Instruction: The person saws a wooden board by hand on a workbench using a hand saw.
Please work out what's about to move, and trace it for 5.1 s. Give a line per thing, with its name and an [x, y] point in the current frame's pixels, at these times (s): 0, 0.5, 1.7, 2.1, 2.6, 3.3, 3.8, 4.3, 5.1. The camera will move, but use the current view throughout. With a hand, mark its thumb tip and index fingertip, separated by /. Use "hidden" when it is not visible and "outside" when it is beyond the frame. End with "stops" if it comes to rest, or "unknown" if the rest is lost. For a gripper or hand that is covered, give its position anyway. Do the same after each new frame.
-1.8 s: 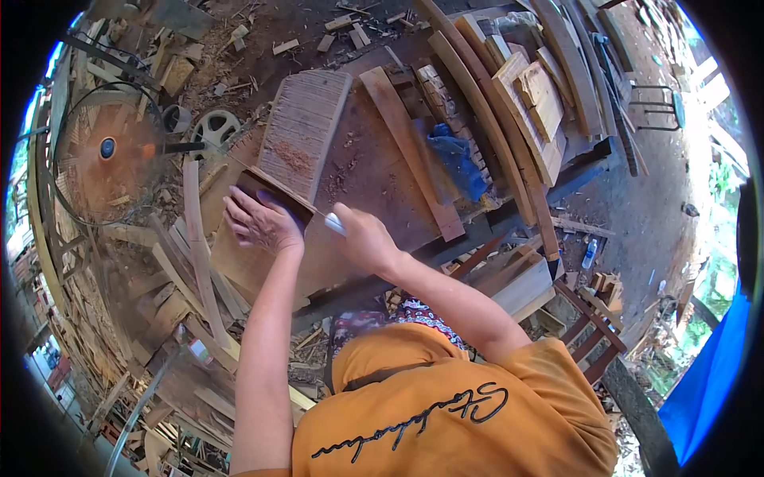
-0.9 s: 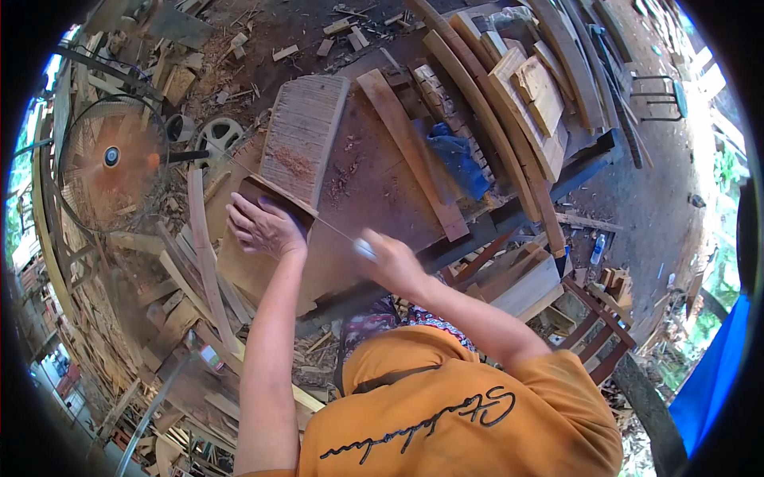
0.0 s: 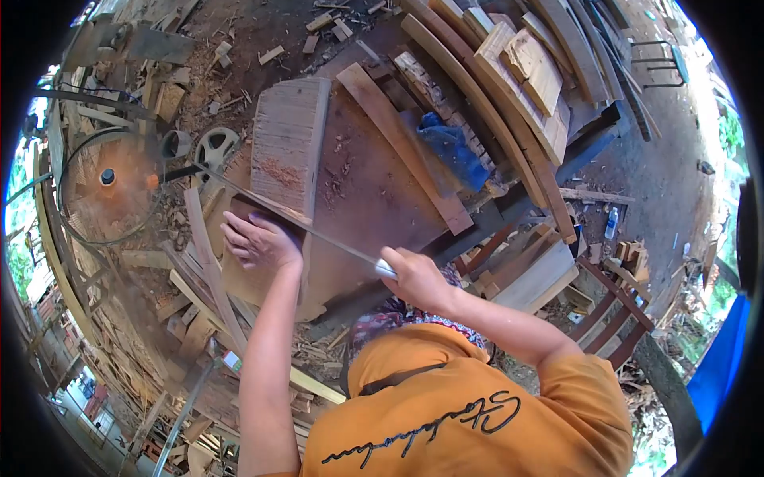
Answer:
hand saw with white handle: [306, 229] [283, 211] [302, 221] [275, 207] [298, 209] [275, 198] [299, 207] [269, 198] [271, 198]
short wooden board: [263, 253] [261, 250] [253, 261] [249, 261] [248, 262] hidden hidden [250, 260] [249, 261]
right hand: [377, 271]/[378, 259] [353, 250]/[355, 238] [377, 276]/[393, 265] [343, 253]/[356, 240] [369, 263]/[379, 250] [351, 255]/[364, 242] [367, 264]/[377, 250] [344, 249]/[350, 233] [345, 245]/[355, 234]

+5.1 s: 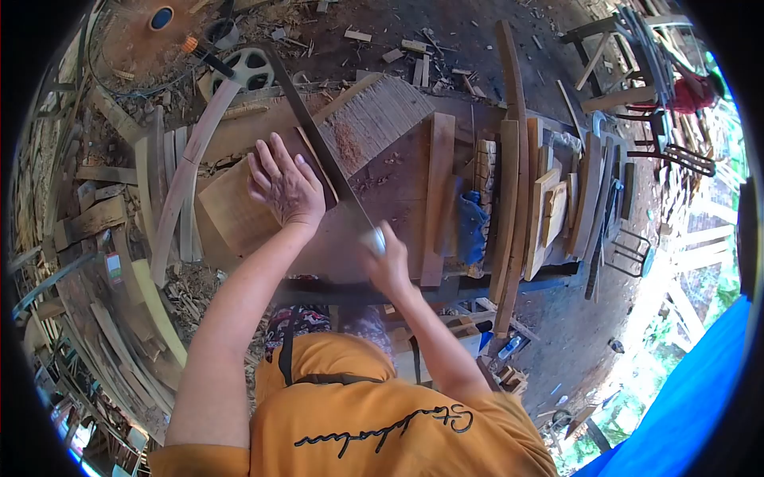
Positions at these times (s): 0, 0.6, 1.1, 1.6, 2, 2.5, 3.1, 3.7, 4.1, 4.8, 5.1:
hand saw with white handle: [326, 157] [329, 166] [345, 207] [388, 227] [351, 230] [323, 162] [337, 203] [337, 198] [329, 171] [401, 227] [399, 226]
left hand: [298, 157]/[274, 133] [297, 157]/[272, 135] [296, 155]/[270, 135] [313, 193]/[292, 164] [295, 149]/[273, 134] [288, 152]/[270, 134] [294, 152]/[275, 134] [288, 156]/[272, 134] [292, 147]/[267, 134] [324, 202]/[297, 168] [321, 249]/[306, 215]
right hand: [359, 242]/[373, 238] [363, 260]/[374, 255] [377, 283]/[388, 281] [402, 312]/[413, 312] [368, 284]/[382, 283] [351, 237]/[358, 231] [371, 280]/[376, 272] [370, 277]/[380, 268] [353, 231]/[356, 220] [402, 313]/[413, 312] [401, 297]/[411, 300]

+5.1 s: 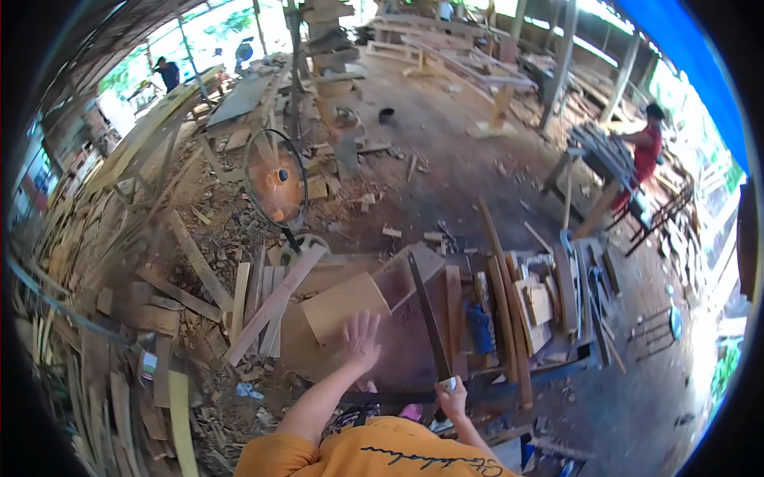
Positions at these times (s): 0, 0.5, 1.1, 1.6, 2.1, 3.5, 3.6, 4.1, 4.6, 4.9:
left hand: [380, 345]/[374, 314] [381, 360]/[373, 325] [381, 359]/[372, 325] [376, 340]/[368, 317] [363, 307]/[346, 284] [348, 328]/[333, 302] [330, 323]/[309, 303] [321, 330]/[312, 322] [328, 359]/[315, 344] [348, 317]/[331, 295]
right hand: [437, 384]/[445, 386] [453, 378]/[463, 377] [446, 381]/[455, 380] [433, 385]/[442, 386] [423, 388]/[433, 386] [413, 389]/[422, 388] stops

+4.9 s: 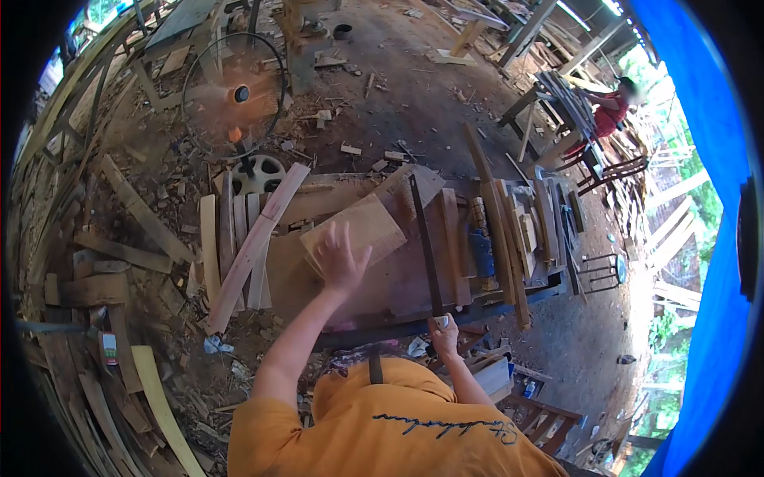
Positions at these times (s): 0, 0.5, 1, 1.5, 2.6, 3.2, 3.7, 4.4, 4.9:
hand saw with white handle: [427, 255] [428, 254] [434, 252] [414, 247] [413, 246] [400, 221] [395, 216] [399, 209] [399, 242]
left hand: [368, 249]/[346, 223] [380, 230]/[355, 205] [380, 231]/[357, 205] [372, 219]/[360, 202] [379, 210]/[362, 201] stops
right hand: [429, 319]/[436, 322] [430, 319]/[437, 321] [442, 315]/[447, 317] [436, 294]/[444, 292] [439, 291]/[445, 287] [424, 271]/[428, 264] [418, 263]/[423, 258] [422, 253]/[426, 247] [430, 292]/[440, 289]

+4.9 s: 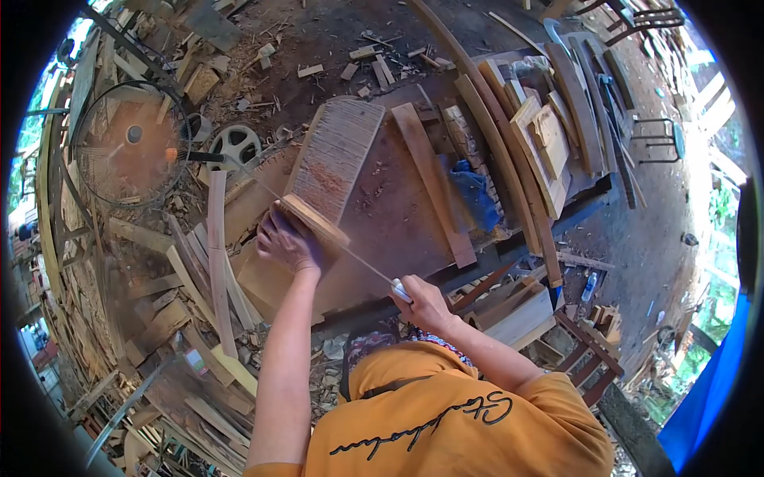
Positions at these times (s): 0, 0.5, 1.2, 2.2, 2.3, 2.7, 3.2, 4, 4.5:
hand saw with white handle: [332, 241] [366, 257] [335, 228] [297, 196] [310, 202] [362, 223] [546, 164] [552, 121] [552, 121]
blue cloth: [475, 196] [475, 196] [475, 196] [475, 196] [475, 196] [475, 196] [475, 196] [467, 187] [448, 248]
left hand: [290, 212]/[272, 206] [287, 212]/[270, 207] [287, 214]/[271, 206] [284, 217]/[267, 210] [286, 216]/[269, 209] [292, 210]/[273, 209] [301, 207]/[273, 200] [303, 206]/[274, 199] [424, 238]/[426, 230]
right hand: [391, 296]/[403, 290] [412, 297]/[425, 291] [397, 285]/[407, 278] [367, 255]/[379, 247] [377, 265]/[390, 258] [416, 294]/[429, 289] [555, 221]/[572, 219] [462, 204]/[486, 190] [448, 265]/[460, 252]

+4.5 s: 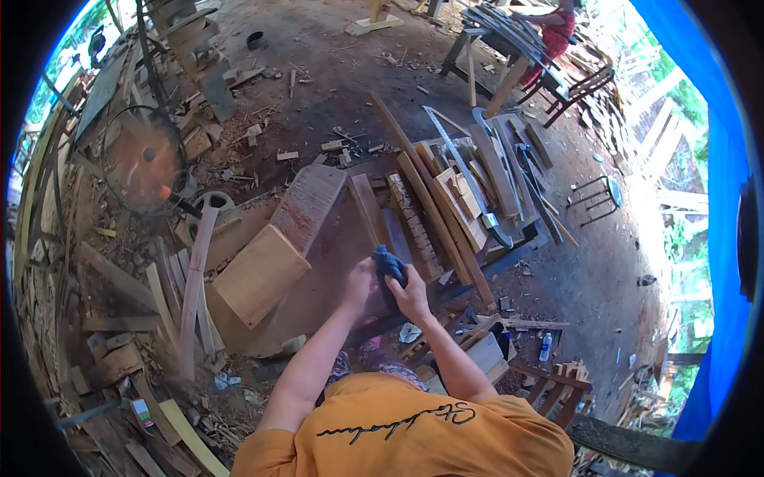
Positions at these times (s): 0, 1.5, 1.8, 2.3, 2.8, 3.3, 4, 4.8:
blue cloth: [389, 270] [360, 288] [351, 289] [325, 281] [316, 259] [352, 281] [317, 283] [317, 285]
metal file: hidden [348, 236] [329, 250] [298, 251] [295, 229] [331, 236] [299, 257] [302, 257]
left hand: [371, 263]/[372, 261] [357, 295]/[355, 287] [305, 278]/[298, 270] [283, 246]/[265, 232] [290, 249]/[267, 233] [284, 283]/[272, 249] [278, 266]/[266, 245] [282, 265]/[272, 247]
right hand: [388, 278]/[398, 271] [360, 298]/[356, 292] [351, 297]/[357, 294] [330, 290]/[336, 284] [323, 269]/[326, 257] [351, 288]/[363, 286] [325, 296]/[335, 288] [323, 295]/[331, 289]

